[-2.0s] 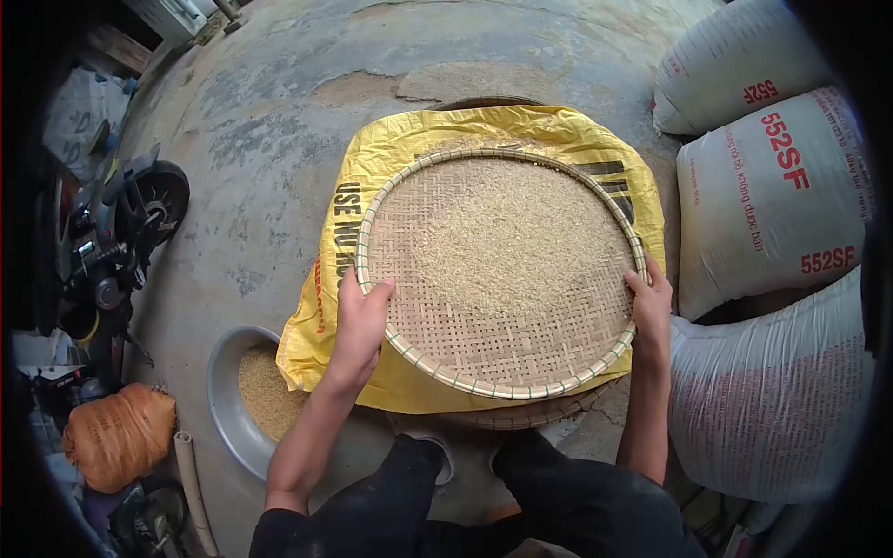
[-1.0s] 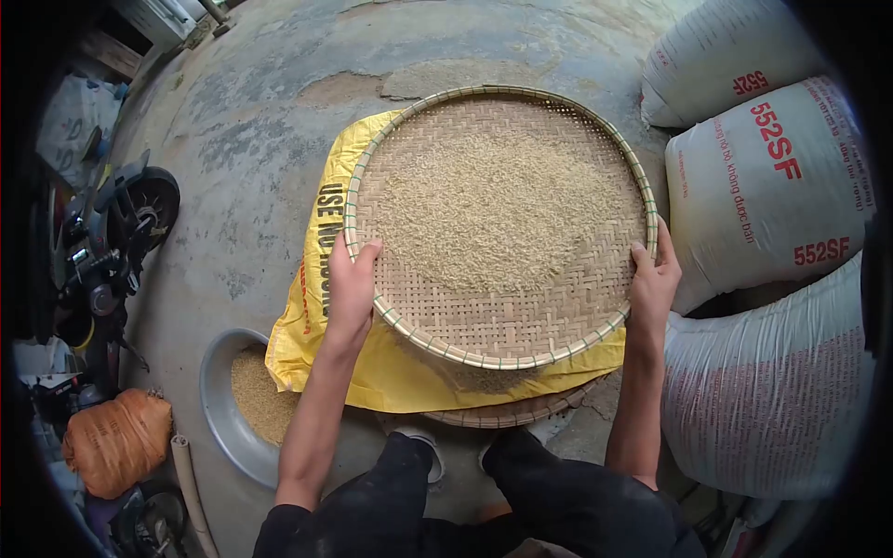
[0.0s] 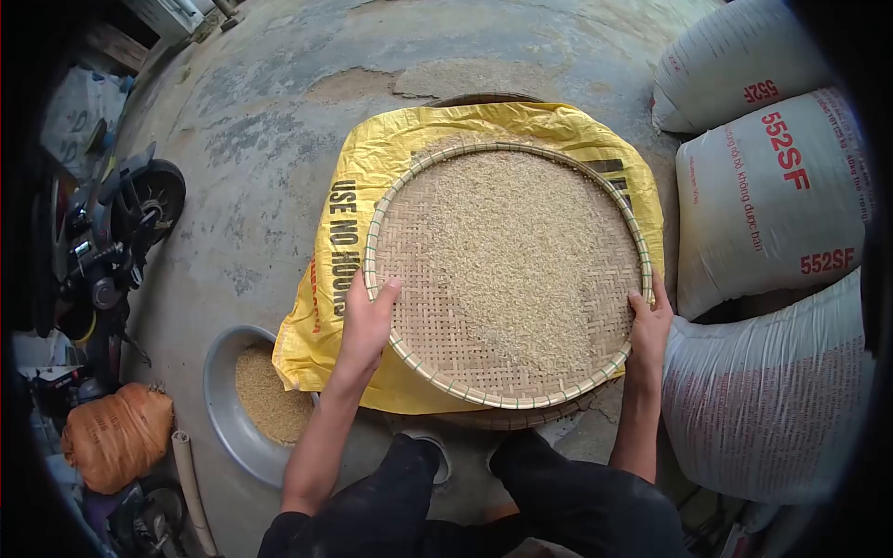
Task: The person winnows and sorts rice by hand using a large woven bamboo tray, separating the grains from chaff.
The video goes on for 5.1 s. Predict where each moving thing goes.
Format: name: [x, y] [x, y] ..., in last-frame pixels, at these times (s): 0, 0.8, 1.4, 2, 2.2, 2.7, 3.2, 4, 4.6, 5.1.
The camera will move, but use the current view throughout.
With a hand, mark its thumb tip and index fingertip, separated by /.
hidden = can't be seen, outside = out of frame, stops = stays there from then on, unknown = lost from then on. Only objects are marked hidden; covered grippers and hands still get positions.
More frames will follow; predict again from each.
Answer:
round woven bamboo tray with rice: [508, 273] [512, 244] [496, 279] [491, 256] [499, 271] [511, 227] [517, 199] [493, 264] [491, 295] [526, 291]
left hand: [393, 278]/[388, 260] [396, 265]/[388, 236] [349, 258]/[375, 247] [376, 287]/[370, 261] [390, 292]/[385, 272] [374, 283]/[364, 254] [370, 271]/[364, 244] [317, 266]/[350, 251] [368, 279]/[372, 263] [400, 282]/[400, 269]
right hand: [632, 291]/[645, 266] [646, 275]/[659, 252] [622, 283]/[634, 254] [614, 293]/[622, 268] [604, 296]/[612, 274] [646, 294]/[659, 268] [656, 284]/[670, 258] [621, 290]/[624, 270] [614, 300]/[619, 274] [648, 302]/[658, 273]

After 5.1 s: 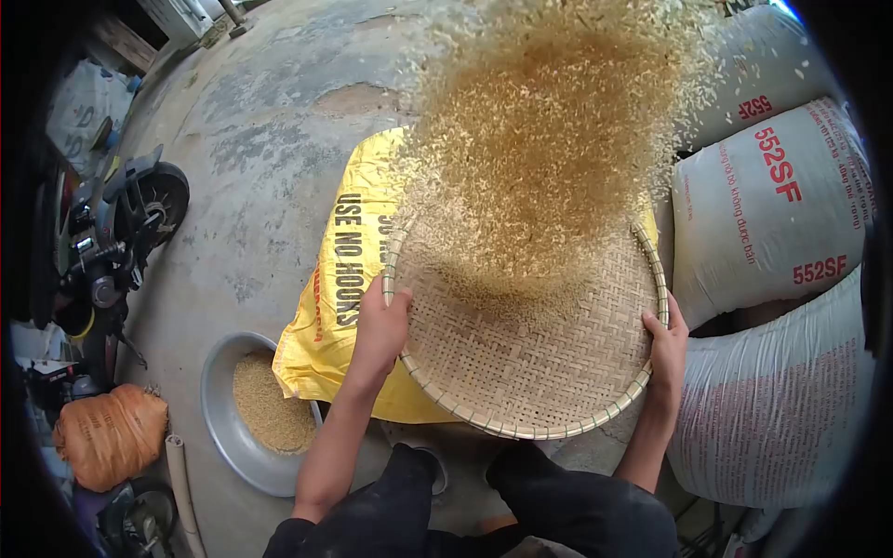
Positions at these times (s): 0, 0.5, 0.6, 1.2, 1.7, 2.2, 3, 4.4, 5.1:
round woven bamboo tray with rice: [525, 304] [492, 276] [489, 290] [483, 291] [482, 297] [483, 286] [511, 261] [493, 328] [493, 304]
left hand: [404, 293]/[403, 281] [361, 260]/[369, 250] [321, 250]/[363, 248] [362, 287]/[373, 276] [363, 277]/[365, 256] [378, 291]/[377, 264] [399, 299]/[392, 264] [376, 297]/[385, 292] [385, 274]/[386, 271]
right hand: [643, 314]/[653, 287] [627, 295]/[638, 271] [626, 293]/[634, 268] [605, 304]/[605, 283] [610, 302]/[615, 275] [594, 315]/[595, 296] [632, 305]/[632, 291] [599, 342]/[602, 327] [608, 312]/[614, 290]

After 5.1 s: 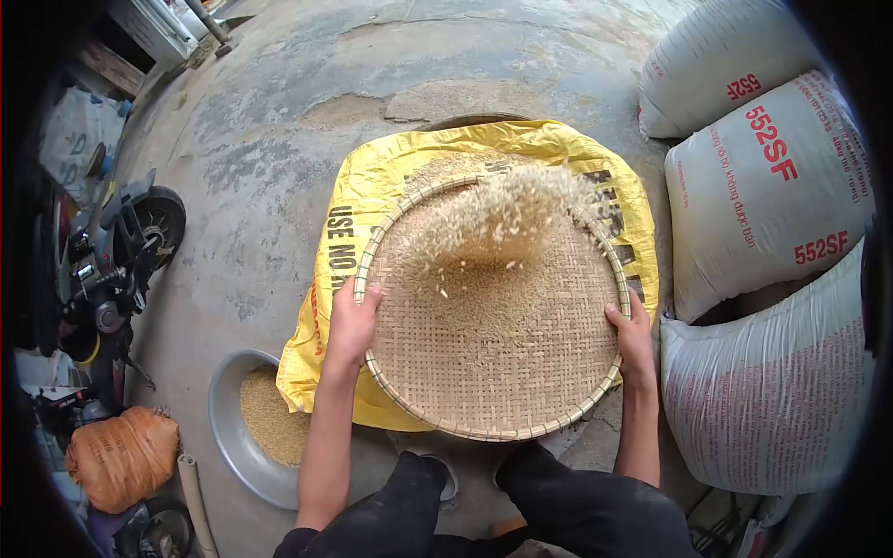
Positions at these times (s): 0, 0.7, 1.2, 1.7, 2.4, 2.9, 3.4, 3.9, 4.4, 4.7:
left hand: [379, 285]/[380, 281] [400, 319]/[401, 318] [397, 315]/[400, 315] [384, 300]/[379, 292] [532, 364]/[530, 311] [493, 373]/[525, 365] [501, 280]/[517, 250] [493, 325]/[500, 283] [501, 402]/[529, 385] [517, 347]/[541, 319]
right hand: [607, 307]/[612, 285] [540, 266]/[572, 235] [452, 299]/[460, 251] [463, 380]/[446, 363] [573, 340]/[573, 323] [585, 337]/[587, 319] [583, 333]/[582, 322] [559, 339]/[560, 341] [560, 332]/[550, 343] [561, 331]/[544, 342]

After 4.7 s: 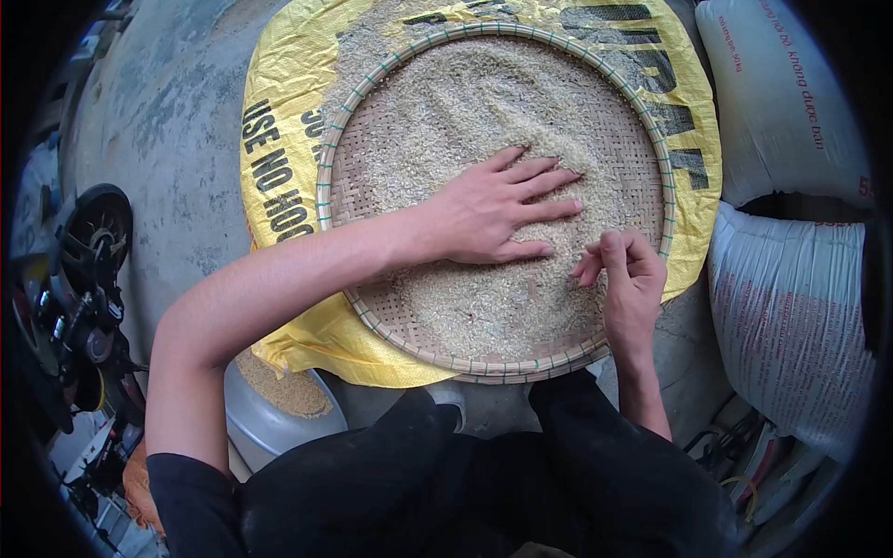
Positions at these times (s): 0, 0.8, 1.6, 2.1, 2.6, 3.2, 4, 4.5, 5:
left hand: [550, 253]/[580, 207] [501, 166]/[524, 123] [535, 224]/[539, 157] [530, 189]/[557, 141] [439, 206]/[449, 161] [485, 241]/[481, 224] [532, 166]/[528, 152] [378, 176]/[493, 179] [405, 196]/[527, 212]
right hand: [617, 232]/[589, 243] [700, 242]/[602, 184] [668, 226]/[575, 186] unknown

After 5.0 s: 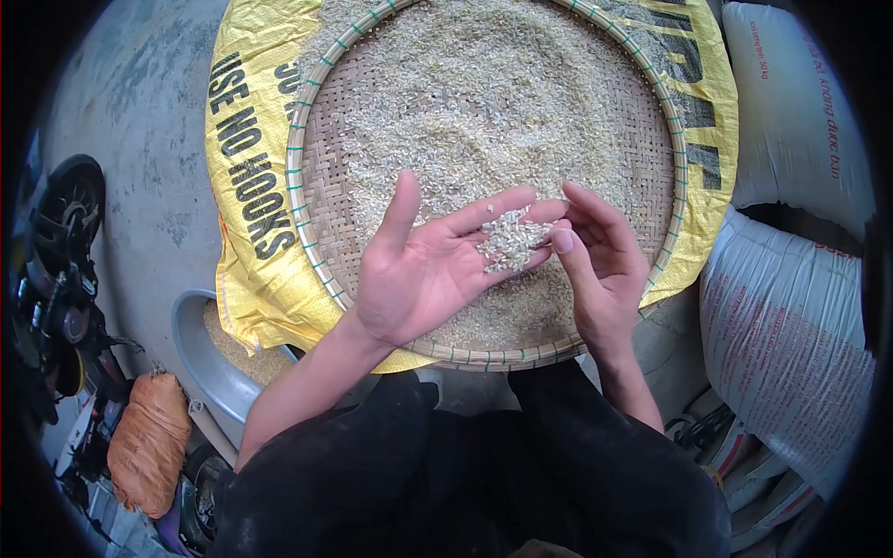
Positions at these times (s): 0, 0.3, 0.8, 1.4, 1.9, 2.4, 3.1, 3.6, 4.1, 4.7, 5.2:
left hand: [389, 168]/[531, 195] [389, 170]/[530, 198] [357, 141]/[471, 139] [399, 149]/[408, 132] [453, 184]/[488, 186] [430, 178]/[452, 161] [436, 182]/[483, 189] [143, 209]/[165, 187] [373, 359]/[359, 351] [377, 356]/[363, 345] [371, 353]/[358, 339]
right hand: [556, 237]/[563, 184] [526, 256]/[531, 217] [478, 337]/[463, 296] [534, 169]/[539, 156] [503, 218]/[517, 208] [551, 125]/[557, 119] [472, 225]/[477, 217] [636, 188]/[643, 177] [696, 166]/[699, 157] [688, 179]/[689, 167] [745, 247]/[750, 238]

